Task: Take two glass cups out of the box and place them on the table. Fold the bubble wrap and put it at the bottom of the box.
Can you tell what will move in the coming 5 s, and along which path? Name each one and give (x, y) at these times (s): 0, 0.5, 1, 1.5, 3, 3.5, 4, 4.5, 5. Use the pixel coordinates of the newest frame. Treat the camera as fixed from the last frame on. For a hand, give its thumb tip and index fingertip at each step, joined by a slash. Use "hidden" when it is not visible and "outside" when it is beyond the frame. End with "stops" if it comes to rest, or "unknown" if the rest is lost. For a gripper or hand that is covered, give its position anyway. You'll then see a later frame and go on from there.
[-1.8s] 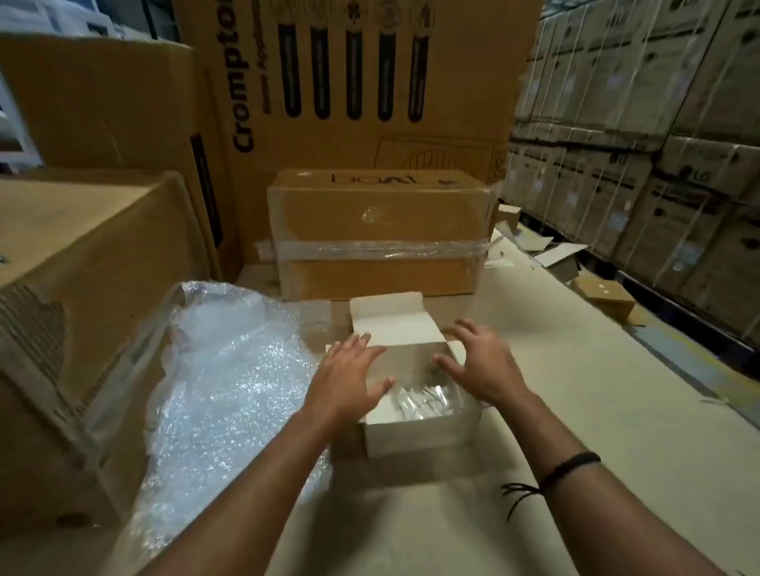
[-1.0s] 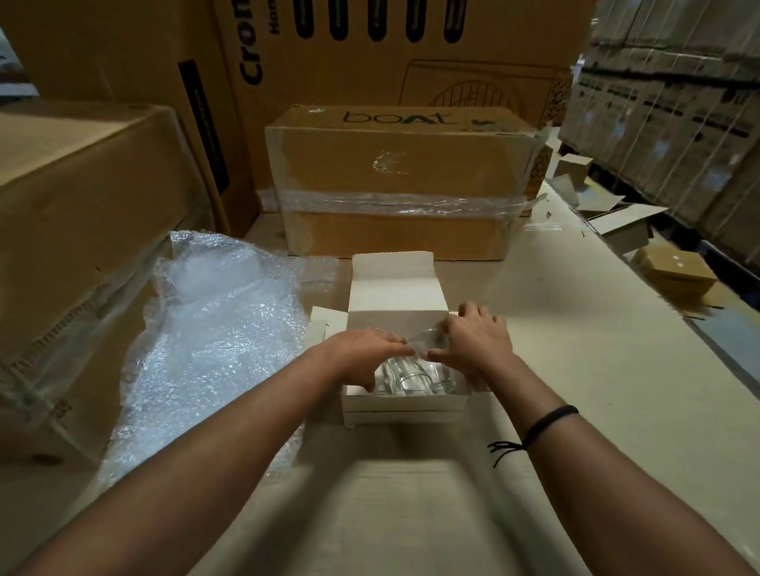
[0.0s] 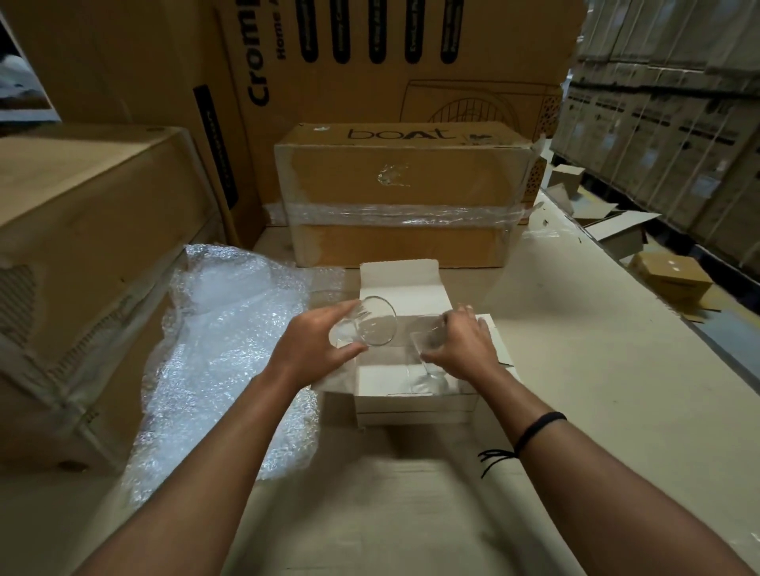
clear glass cup: (362, 325) (399, 377) (536, 421) (542, 404) stops
clear glass cup: (431, 346) (478, 319) (598, 382) (575, 363) stops
small bubble wrap sheet: hidden hidden hidden hidden (232, 358) (336, 442) (401, 491) (400, 485) (448, 480)
left hand: (368, 349)/(359, 301) (412, 416)/(396, 367) (557, 460)/(526, 411) (574, 435)/(530, 413) (243, 365)/(253, 372) (321, 470)/(328, 467) (338, 474)/(338, 455) (329, 454)/(337, 453) (465, 518)/(431, 458)
right hand: (419, 354)/(437, 329) (462, 335)/(485, 303) (575, 397)/(606, 364) (561, 382)/(582, 348) (380, 386)/(385, 379) (354, 416)/(371, 430) (470, 457)/(449, 444) (428, 483)/(426, 441) (466, 435)/(472, 405)

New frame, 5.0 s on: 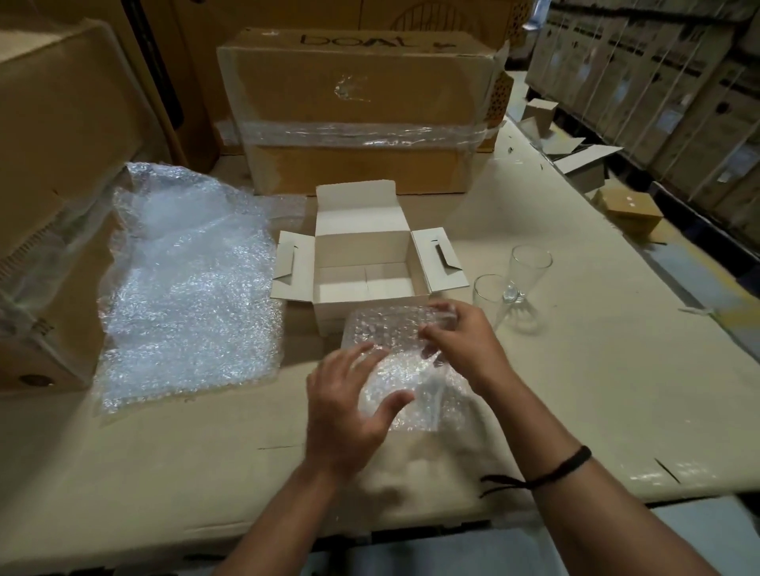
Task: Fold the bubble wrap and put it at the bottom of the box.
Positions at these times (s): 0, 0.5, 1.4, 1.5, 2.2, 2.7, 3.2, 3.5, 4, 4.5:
small bubble wrap sheet: (401, 366) (400, 386) (384, 383) (378, 380) (356, 273) (365, 268) (365, 276) (366, 277) (366, 284) (359, 283)
left hand: (412, 388)/(385, 347) (347, 407)/(350, 371) (343, 365)/(335, 364) (340, 366)/(329, 360) (308, 264)/(302, 261) (334, 263)/(327, 256) (338, 294)/(335, 263) (354, 296)/(347, 267) (334, 302)/(327, 286) (332, 298)/(329, 278)
right hand: (419, 331)/(426, 307) (428, 343)/(442, 317) (422, 368)/(439, 363) (422, 366)/(434, 365) (404, 266)/(406, 252) (407, 265)/(403, 255) (406, 257)/(396, 253) (388, 287)/(378, 268) (392, 299)/(384, 275) (382, 296)/(376, 282)

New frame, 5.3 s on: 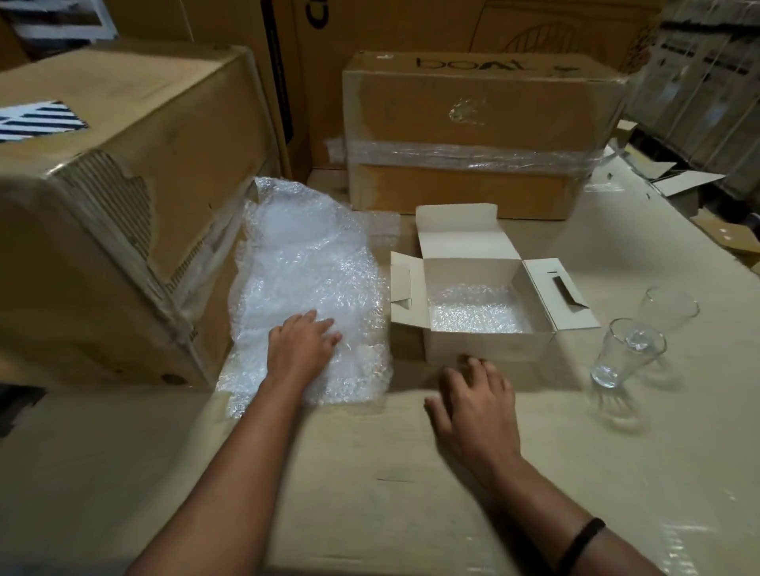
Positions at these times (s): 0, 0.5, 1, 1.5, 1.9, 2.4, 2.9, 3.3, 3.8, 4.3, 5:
large bubble wrap sheet: (311, 303) (311, 303) (332, 286) (407, 380) (465, 431) (482, 442) (473, 460) (461, 454) (516, 469) (525, 468) (516, 454)
left hand: (338, 330)/(329, 314) (315, 293)/(312, 266) (318, 302)/(319, 297) (404, 467)/(403, 435) (411, 435)/(400, 394) (445, 471)/(418, 416) (341, 470)/(314, 460) (344, 452)/(326, 427) (470, 488)/(473, 456) (508, 510)/(469, 449) (521, 503)/(483, 428)
right hand: (433, 397)/(447, 381) (438, 392)/(458, 384) (438, 389)/(457, 383) (422, 368)/(430, 354) (549, 392)/(535, 383) (579, 448)/(574, 433) (611, 429)/(620, 402) (514, 443)/(516, 398) (494, 410)/(510, 381) (497, 418)/(495, 391) (558, 436)/(568, 401)

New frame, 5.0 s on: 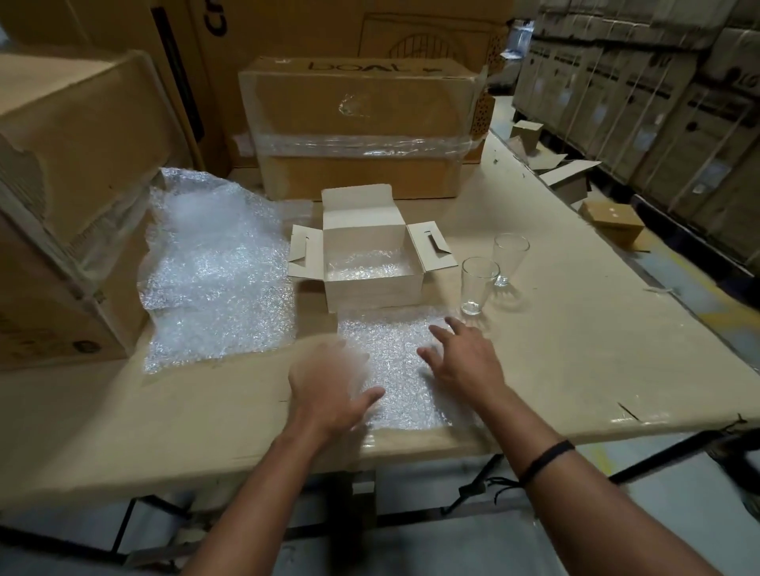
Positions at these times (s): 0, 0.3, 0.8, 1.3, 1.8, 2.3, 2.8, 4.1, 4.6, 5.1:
large bubble wrap sheet: (395, 368) (403, 370) (410, 372) (393, 378) (383, 375) (344, 314) (366, 250) (363, 263) stops
left hand: (380, 386)/(365, 349) (358, 367)/(335, 346) (355, 353)/(336, 336) (337, 372)/(318, 336) (326, 365)/(328, 357) (294, 307)/(290, 299) (323, 226)/(326, 220) (347, 258)/(349, 241) (349, 258)/(339, 251) (354, 265)/(345, 255)
right hand: (422, 347)/(434, 323) (445, 352)/(458, 352) (450, 345)/(461, 327) (435, 338)/(441, 320) (405, 342)/(407, 310) (397, 264)/(397, 269) (409, 224)/(409, 215) (379, 253)/(375, 233) (382, 255)/(385, 244) (388, 272)/(388, 253)

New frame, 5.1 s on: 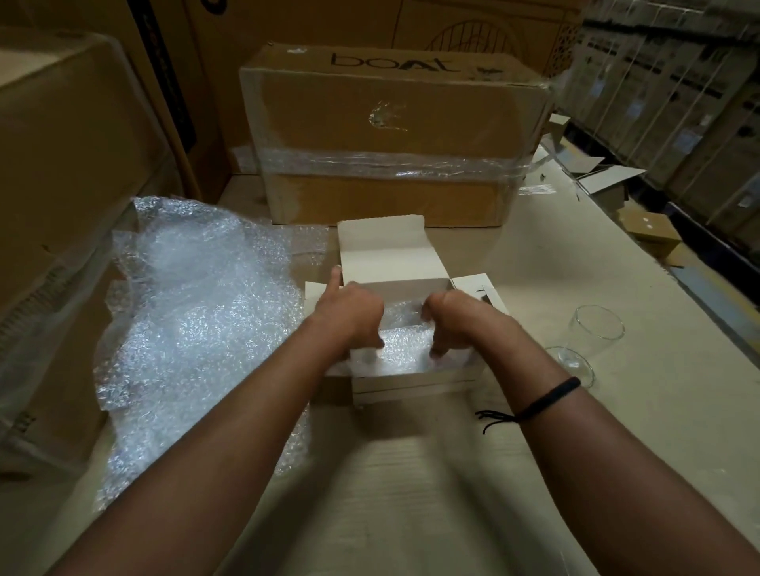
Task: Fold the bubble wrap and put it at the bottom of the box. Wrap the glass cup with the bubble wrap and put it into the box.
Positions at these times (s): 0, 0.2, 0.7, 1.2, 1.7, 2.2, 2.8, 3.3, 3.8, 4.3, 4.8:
clear glass cup: (569, 367) (569, 367) (569, 367) (569, 367) (569, 367) (569, 367) (569, 367) (545, 387) (346, 450) (334, 445) (333, 454)
clear glass cup: (591, 333) (591, 333) (591, 333) (591, 333) (591, 333) (591, 333) (591, 333) (577, 347) (457, 422) (435, 416) (432, 418)
left hand: (386, 341)/(373, 322) (392, 364)/(377, 353) (397, 366)/(366, 344) (388, 345)/(381, 342) (369, 338)/(397, 354) (389, 363)/(395, 358) (593, 424)/(588, 353) (577, 411)/(565, 364) (379, 476)/(363, 427) (367, 481)/(350, 416) (229, 381)/(225, 351)
right hand: (432, 357)/(430, 324) (441, 364)/(441, 346) (435, 332)/(430, 305) (440, 348)/(449, 333) (442, 350)/(441, 344) (485, 337)/(457, 322) (594, 363)/(596, 307) (577, 359)/(564, 317) (448, 447)/(429, 395) (424, 452)/(418, 374) (369, 503)/(374, 461)

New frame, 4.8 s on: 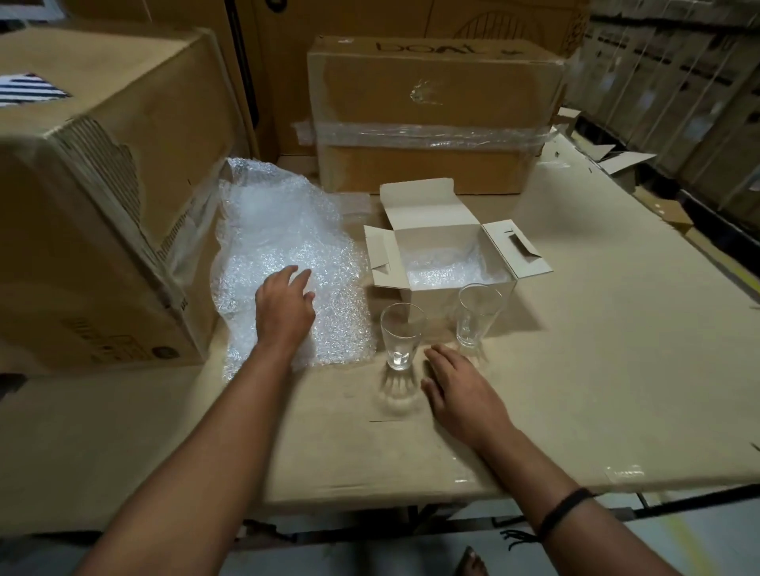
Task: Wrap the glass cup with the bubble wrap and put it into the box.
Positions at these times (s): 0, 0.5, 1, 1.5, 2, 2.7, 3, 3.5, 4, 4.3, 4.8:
bubble wrap sheet: (297, 283) (291, 283) (293, 360) (361, 422) (491, 410) (502, 411) (540, 408) (569, 384) (551, 386) (549, 381) (535, 370)
left hand: (309, 296)/(304, 273) (282, 261)/(285, 259) (333, 390)/(330, 396) (422, 441)/(397, 447) (448, 493)/(461, 457) (408, 414)/(409, 394) (451, 409)/(442, 407) (532, 412)/(524, 372) (509, 408)/(501, 388) (510, 385)/(503, 378) (486, 374)/(484, 380)
right hand: (427, 377)/(428, 352) (427, 378)/(427, 365) (427, 376)/(427, 360) (408, 429)/(402, 386) (598, 387)/(564, 376) (492, 428)/(481, 384) (490, 483)/(480, 401) (588, 377)/(585, 376) (583, 388)/(605, 346) (549, 437)/(544, 376) (581, 373)/(572, 343)

